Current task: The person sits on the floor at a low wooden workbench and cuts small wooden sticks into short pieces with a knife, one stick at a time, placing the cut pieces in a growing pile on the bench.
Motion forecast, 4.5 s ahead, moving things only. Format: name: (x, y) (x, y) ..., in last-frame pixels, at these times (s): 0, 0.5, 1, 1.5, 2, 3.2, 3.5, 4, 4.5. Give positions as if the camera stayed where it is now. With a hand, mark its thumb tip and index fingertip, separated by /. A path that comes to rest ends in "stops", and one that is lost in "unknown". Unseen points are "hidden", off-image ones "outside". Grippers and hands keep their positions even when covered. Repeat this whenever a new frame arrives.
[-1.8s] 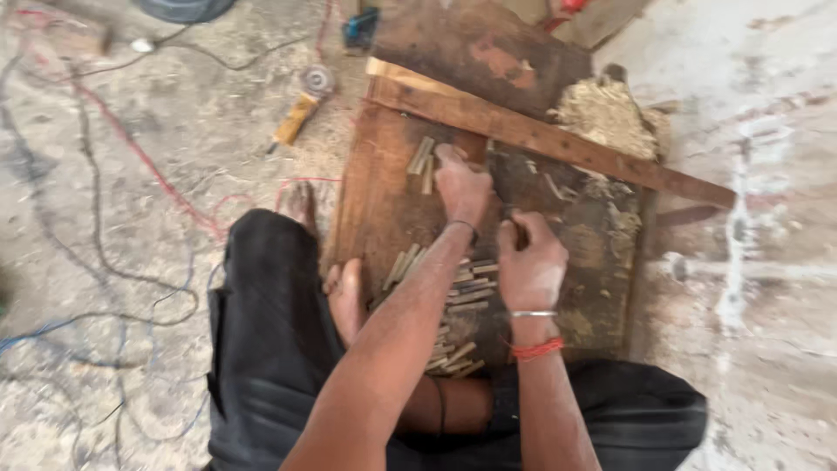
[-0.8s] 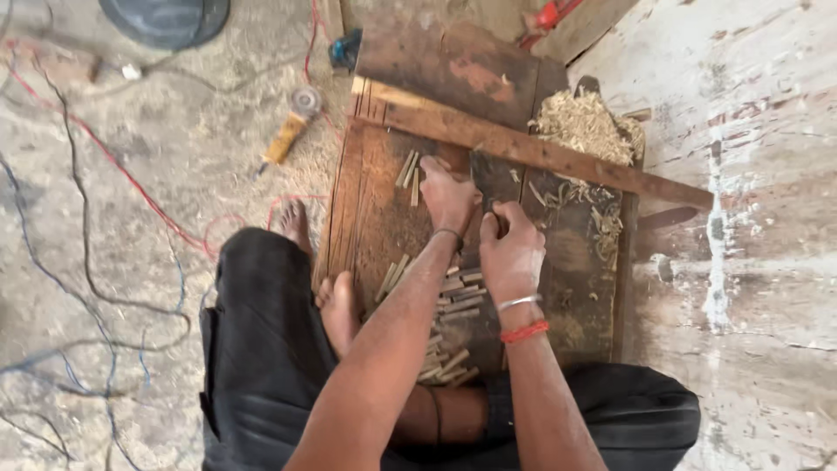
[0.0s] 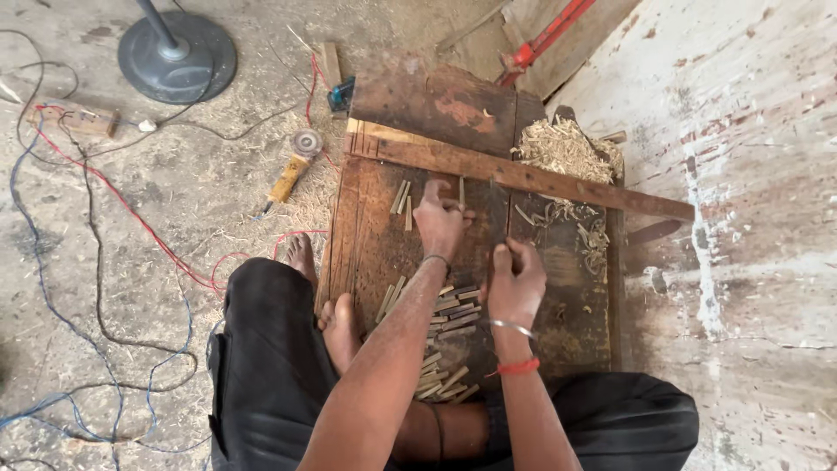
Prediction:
dark broad-bladed knife: (502, 233) (489, 253) (475, 239) (477, 233) (479, 240) (480, 231) (479, 231) (471, 220) (473, 225)
right hand: (501, 244)/(500, 241) (492, 269)/(493, 262) (480, 254)/(480, 247) (487, 253)/(486, 247) (486, 254)/(490, 246) (482, 245)/(487, 238) (479, 247)/(484, 239) (473, 231)/(479, 231) (471, 239)/(477, 235)

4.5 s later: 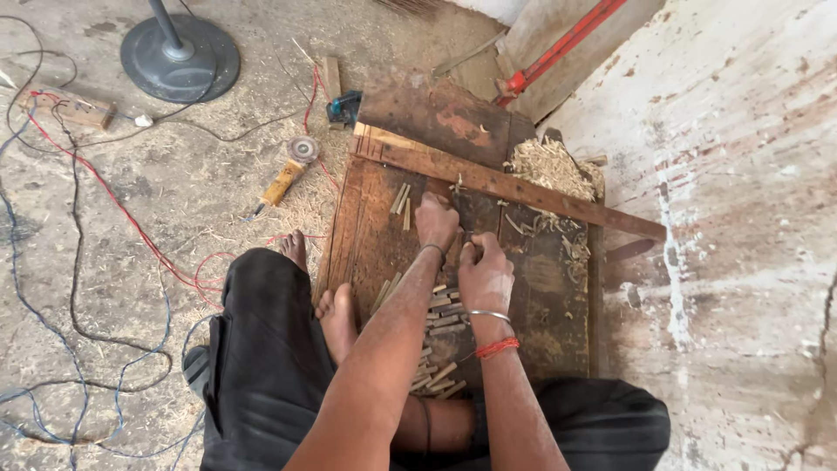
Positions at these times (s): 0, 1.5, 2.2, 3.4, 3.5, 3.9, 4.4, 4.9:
dark broad-bladed knife: (468, 230) (493, 267) (492, 266) (494, 244) (486, 239) (477, 236) (476, 248) (472, 251)
short wooden stick: (456, 196) (393, 188) stops
short wooden stick: hidden hidden (429, 239) (452, 201) (451, 201) (454, 201) stops
left hand: (448, 208)/(442, 199) (382, 197)/(385, 193) (428, 224)/(427, 229) (451, 217)/(443, 214) (452, 215)/(443, 213) (448, 216)/(446, 211) stops
right hand: (465, 244)/(471, 240) (502, 284)/(503, 276) (499, 283)/(501, 277) (498, 273)/(502, 266) (490, 264)/(494, 254) (483, 256)/(483, 249) (480, 271)/(483, 264) (475, 273)/(482, 267)

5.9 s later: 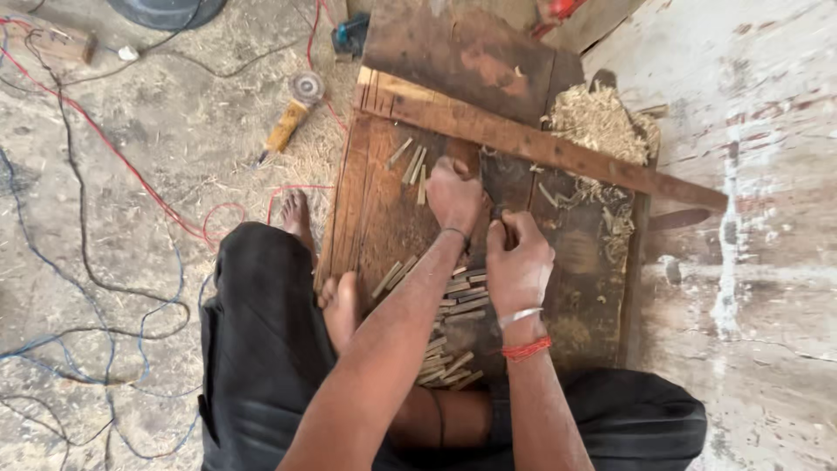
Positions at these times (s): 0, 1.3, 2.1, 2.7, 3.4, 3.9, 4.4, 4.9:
dark broad-bladed knife: (496, 205) (501, 224) (497, 211) (495, 194) (502, 196) (499, 214) stops
right hand: (501, 226)/(510, 220) (504, 247)/(512, 241) (500, 236)/(507, 233) (500, 223)/(507, 221) (496, 212)/(502, 210) (503, 235)/(503, 227) (507, 244)/(507, 234) (503, 243)/(506, 234)

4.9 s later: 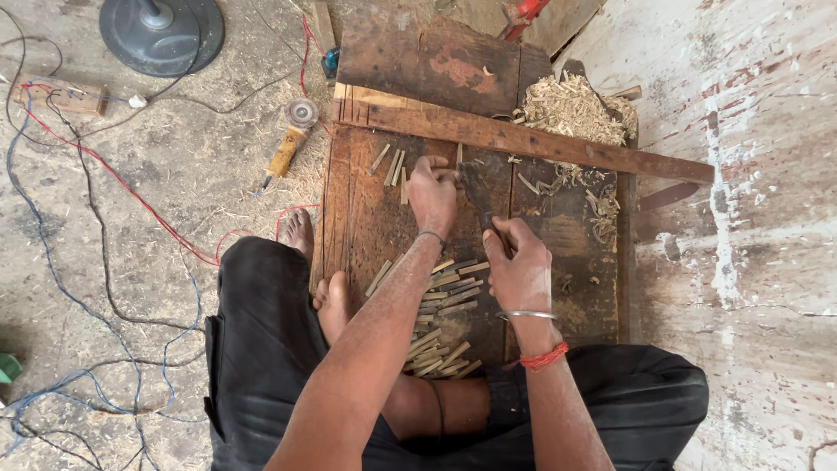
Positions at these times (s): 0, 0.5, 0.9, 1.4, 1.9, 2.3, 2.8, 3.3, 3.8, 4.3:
dark broad-bladed knife: (481, 209) (482, 214) (479, 210) (478, 215) (476, 200) (477, 198) (479, 197) (473, 194) (475, 195) (493, 192)
left hand: (450, 174)/(445, 162) (449, 180)/(438, 168) (450, 182)/(436, 168) (449, 179)/(436, 167) (466, 168)/(436, 165) (449, 173)/(434, 162) (456, 175)/(436, 165) (450, 174)/(435, 165) (451, 171)/(435, 161) (458, 168)/(441, 161)
right hand: (486, 233)/(489, 224) (487, 238)/(494, 230) (484, 232)/(490, 226) (482, 235)/(488, 230) (477, 221)/(485, 211) (479, 216)/(485, 212) (481, 222)/(489, 216) (479, 215)/(484, 213) (477, 208)/(482, 205) (495, 205)/(492, 200)

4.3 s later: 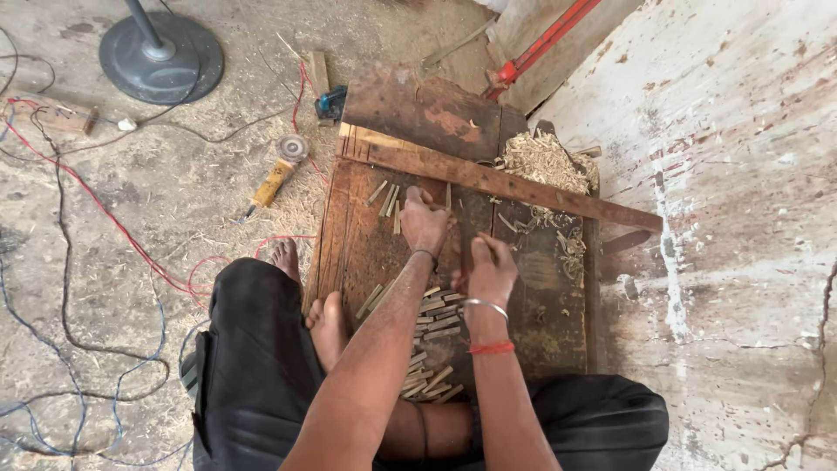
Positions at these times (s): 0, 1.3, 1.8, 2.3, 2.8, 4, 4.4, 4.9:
dark broad-bladed knife: (476, 230) (468, 242) (467, 238) (468, 247) (462, 230) (461, 226) (476, 251) (483, 271)
short wooden stick: (449, 198) (446, 196) (445, 199) (446, 199) (444, 201) (446, 200) (448, 197) (418, 198)
left hand: (444, 208)/(429, 200) (443, 208)/(445, 214) (442, 216)/(447, 218) (442, 223)/(440, 215) (446, 223)/(445, 219) (446, 215)/(448, 215) (447, 206)/(450, 209) (364, 193)/(352, 194)
right hand: (478, 241)/(475, 238) (474, 263)/(472, 257) (471, 244)/(474, 235) (472, 258)/(476, 254) (469, 245)/(474, 239) (463, 238)/(468, 237) (483, 274)/(487, 267) (488, 293)/(492, 281)

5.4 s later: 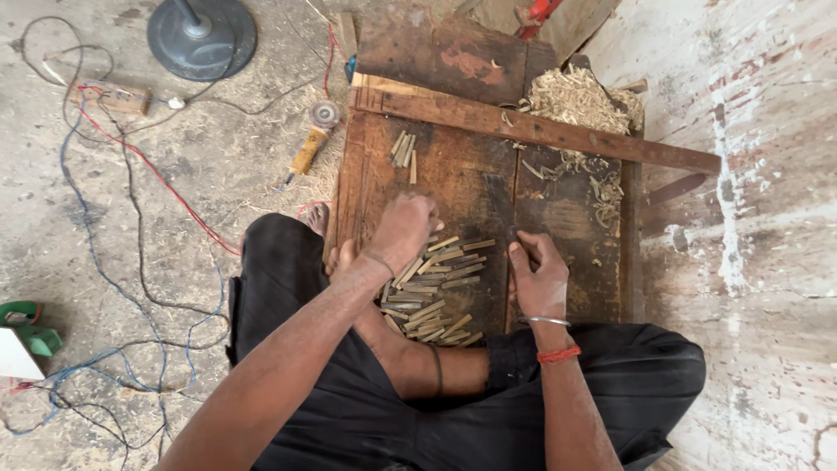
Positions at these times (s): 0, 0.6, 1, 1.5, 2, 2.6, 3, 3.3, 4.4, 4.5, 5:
dark broad-bladed knife: (507, 225) (505, 222) (505, 221) (504, 220) (504, 221) (503, 220) (502, 220) (503, 221) (512, 203) (506, 194) (488, 199)
short wooden stick: hidden (442, 183) (459, 152) (465, 150) (470, 153) (461, 177) (456, 166) (464, 172) (467, 149) (468, 149) (473, 154)
left hand: (442, 224)/(433, 220) (442, 187)/(445, 185) (461, 158)/(453, 149) (456, 151)/(459, 159) (453, 160)/(458, 154) (450, 161)/(457, 150) (460, 176)/(462, 149) (463, 165)/(464, 157) (460, 163)/(457, 157) stops
right hand: (514, 246)/(517, 235) (513, 246)/(515, 237) (512, 251)/(515, 242) (514, 255)/(518, 245) (513, 252)/(515, 242) (510, 248)/(513, 239) (510, 248)/(513, 238) (511, 248)/(514, 239) (516, 241)/(524, 229) (509, 235)/(518, 218) (492, 237)/(498, 219)

